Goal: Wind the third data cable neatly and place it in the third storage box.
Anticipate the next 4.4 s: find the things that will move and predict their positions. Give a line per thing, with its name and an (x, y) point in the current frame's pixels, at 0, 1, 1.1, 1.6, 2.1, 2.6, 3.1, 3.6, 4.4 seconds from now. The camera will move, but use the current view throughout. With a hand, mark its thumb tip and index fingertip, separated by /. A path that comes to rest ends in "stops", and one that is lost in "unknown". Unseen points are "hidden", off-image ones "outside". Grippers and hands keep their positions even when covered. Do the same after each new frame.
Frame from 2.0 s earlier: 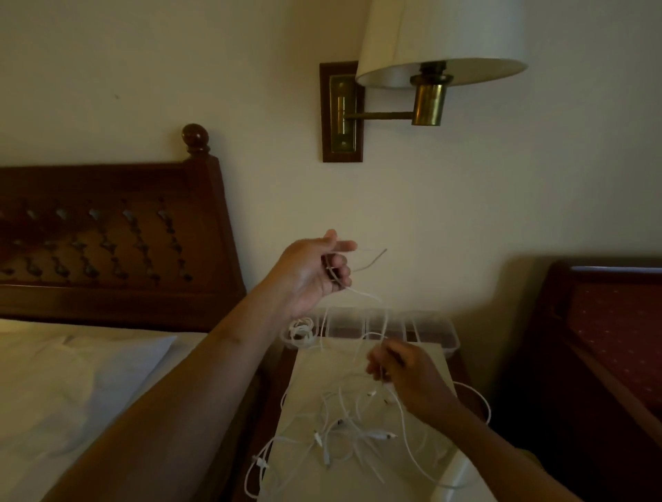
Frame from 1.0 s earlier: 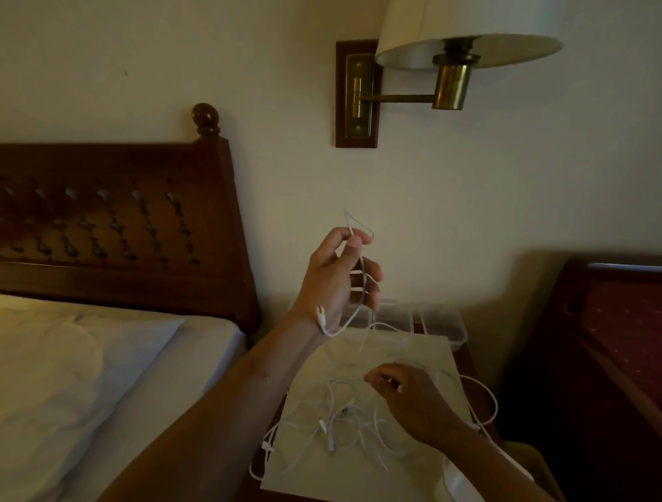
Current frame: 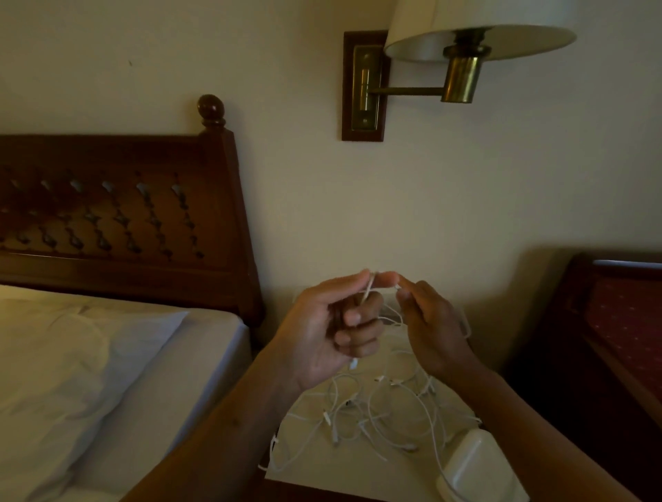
white data cable: (374, 293) (389, 302) (398, 292) (384, 279) (390, 309) (380, 281) (399, 302) (389, 283) (374, 322)
left hand: (370, 274)/(401, 283) (389, 285)/(414, 315) (393, 288)/(408, 307) (389, 261)/(397, 272) (383, 283)/(406, 311) (388, 251)/(400, 262) (396, 271)/(401, 301) (387, 243)/(407, 252) (376, 324)/(365, 339)
right hand: (402, 288)/(386, 273) (413, 273)/(410, 277) (413, 266)/(409, 273) (368, 326)/(364, 335) (408, 279)/(402, 279) (368, 332)/(359, 334) (413, 283)/(404, 284) (390, 304)/(379, 319) (385, 327)/(385, 331)

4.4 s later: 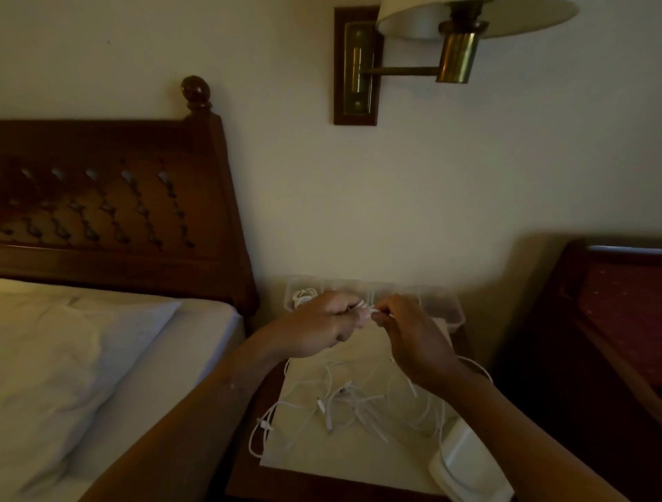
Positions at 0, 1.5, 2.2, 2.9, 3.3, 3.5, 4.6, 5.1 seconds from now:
white data cable: (366, 309) (304, 264) (366, 282) (380, 290) (373, 301) (371, 282) (394, 296) (402, 279)
left hand: (368, 311)/(357, 327) (298, 246)/(302, 262) (372, 248)/(377, 264) (383, 263)/(403, 295) (387, 266)/(415, 283) (381, 245)/(403, 253) (397, 263)/(384, 301) (391, 254)/(394, 285)
right hand: (377, 315)/(378, 319) (391, 277)/(400, 247) (378, 314)/(362, 325) (412, 258)/(397, 262) (398, 273)/(383, 260) (388, 305)/(371, 320) (405, 283)/(383, 270) (427, 270)/(404, 251)

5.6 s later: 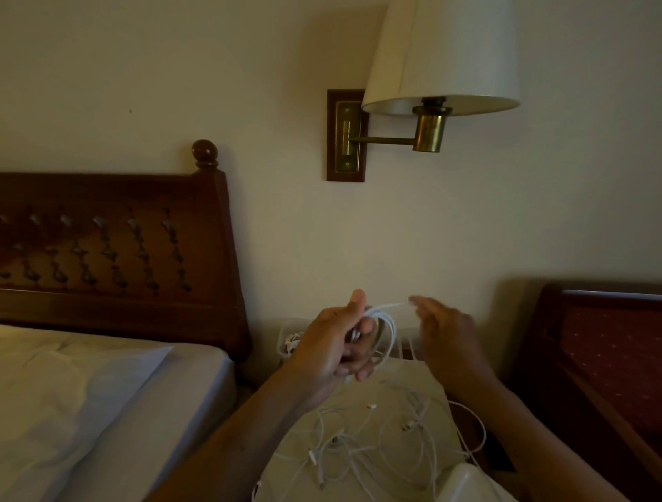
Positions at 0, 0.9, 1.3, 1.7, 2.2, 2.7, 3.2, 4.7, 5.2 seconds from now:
white data cable: (379, 333) (374, 340) (370, 347) (377, 339) (385, 345) (385, 345) (393, 350) (394, 362) (379, 335)
left hand: (360, 292)/(369, 334) (385, 301)/(386, 336) (381, 312)/(376, 349) (390, 310)/(389, 347) (379, 312)/(402, 324) (369, 313)/(386, 347) (374, 312)/(383, 348) (377, 309)/(377, 354) (362, 301)/(354, 334)
right hand: (425, 313)/(408, 296) (372, 355)/(374, 350) (376, 354)/(375, 342) (396, 317)/(394, 319) (398, 313)/(402, 318) (398, 305)/(399, 306) (414, 281)/(416, 289) (395, 296)/(386, 311) (391, 296)/(378, 299)

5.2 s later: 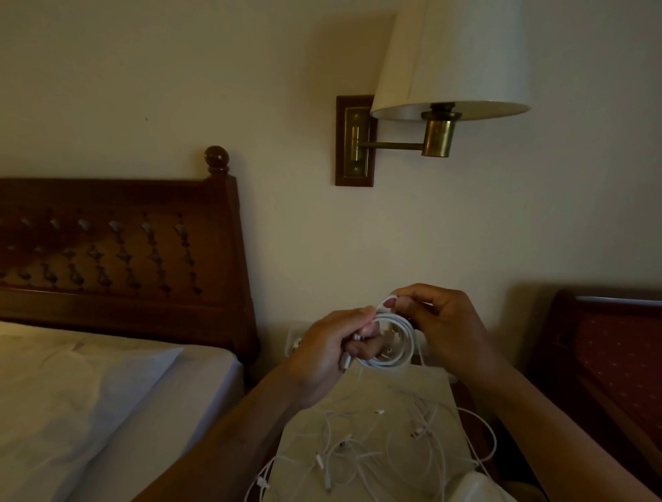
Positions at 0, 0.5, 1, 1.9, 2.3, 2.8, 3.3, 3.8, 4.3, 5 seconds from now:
left hand: (371, 306)/(362, 338) (372, 310)/(364, 341) (375, 310)/(367, 339) (376, 316)/(364, 342) (370, 314)/(359, 342) (373, 307)/(381, 337) (365, 306)/(376, 341) (376, 308)/(387, 339) (382, 326)/(396, 346) (392, 316)/(402, 333)
right hand: (400, 301)/(386, 304) (398, 325)/(389, 314) (401, 324)/(392, 318) (408, 312)/(399, 310) (393, 350)/(395, 312) (393, 352)/(391, 340) (423, 322)/(416, 323) (411, 322)/(411, 317) (429, 309)/(423, 310) (413, 306)/(414, 320)

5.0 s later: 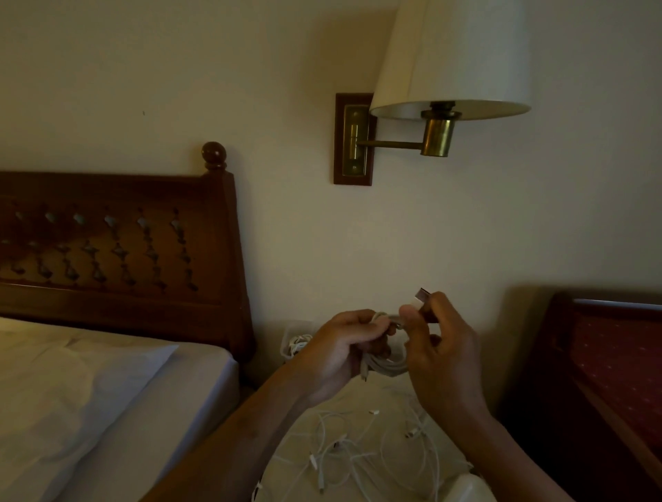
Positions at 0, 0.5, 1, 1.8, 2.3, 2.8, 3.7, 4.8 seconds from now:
white data cable: (386, 346) (381, 330) (384, 343) (379, 338) (369, 337) (376, 333) (380, 328) (388, 325)
left hand: (387, 317)/(397, 335) (373, 301)/(378, 321) (373, 312)/(379, 335) (371, 307)/(366, 332) (358, 308)/(358, 333) (369, 304)/(372, 326) (370, 294)/(373, 319) (377, 287)/(385, 312)
right hand: (408, 308)/(409, 322) (408, 314)/(400, 318) (413, 303)/(420, 275) (378, 343)/(375, 317) (407, 318)/(400, 325) (400, 307)/(396, 304) (388, 343)/(383, 330) (399, 302)/(390, 296)

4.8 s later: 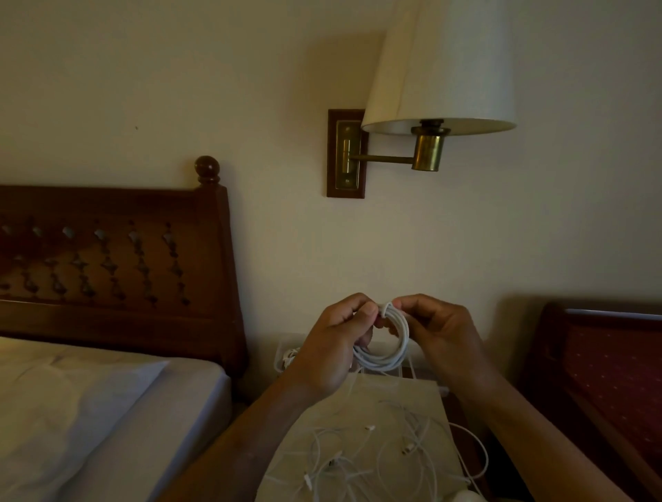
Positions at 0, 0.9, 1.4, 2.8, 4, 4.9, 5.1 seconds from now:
white data cable: (382, 341) (379, 339) (378, 344) (383, 364) stops
left hand: (371, 303)/(379, 327) (365, 311)/(373, 333) (383, 318)/(382, 334) (370, 337)/(377, 348) (366, 339)/(375, 358) (371, 344)/(381, 351) (373, 350)/(381, 351)
right hand: (393, 317)/(383, 311) (398, 330)/(381, 307) (395, 329)/(394, 310) (396, 330)/(384, 327) (433, 325)/(418, 324) (404, 351)/(403, 332) (400, 351)/(397, 328)

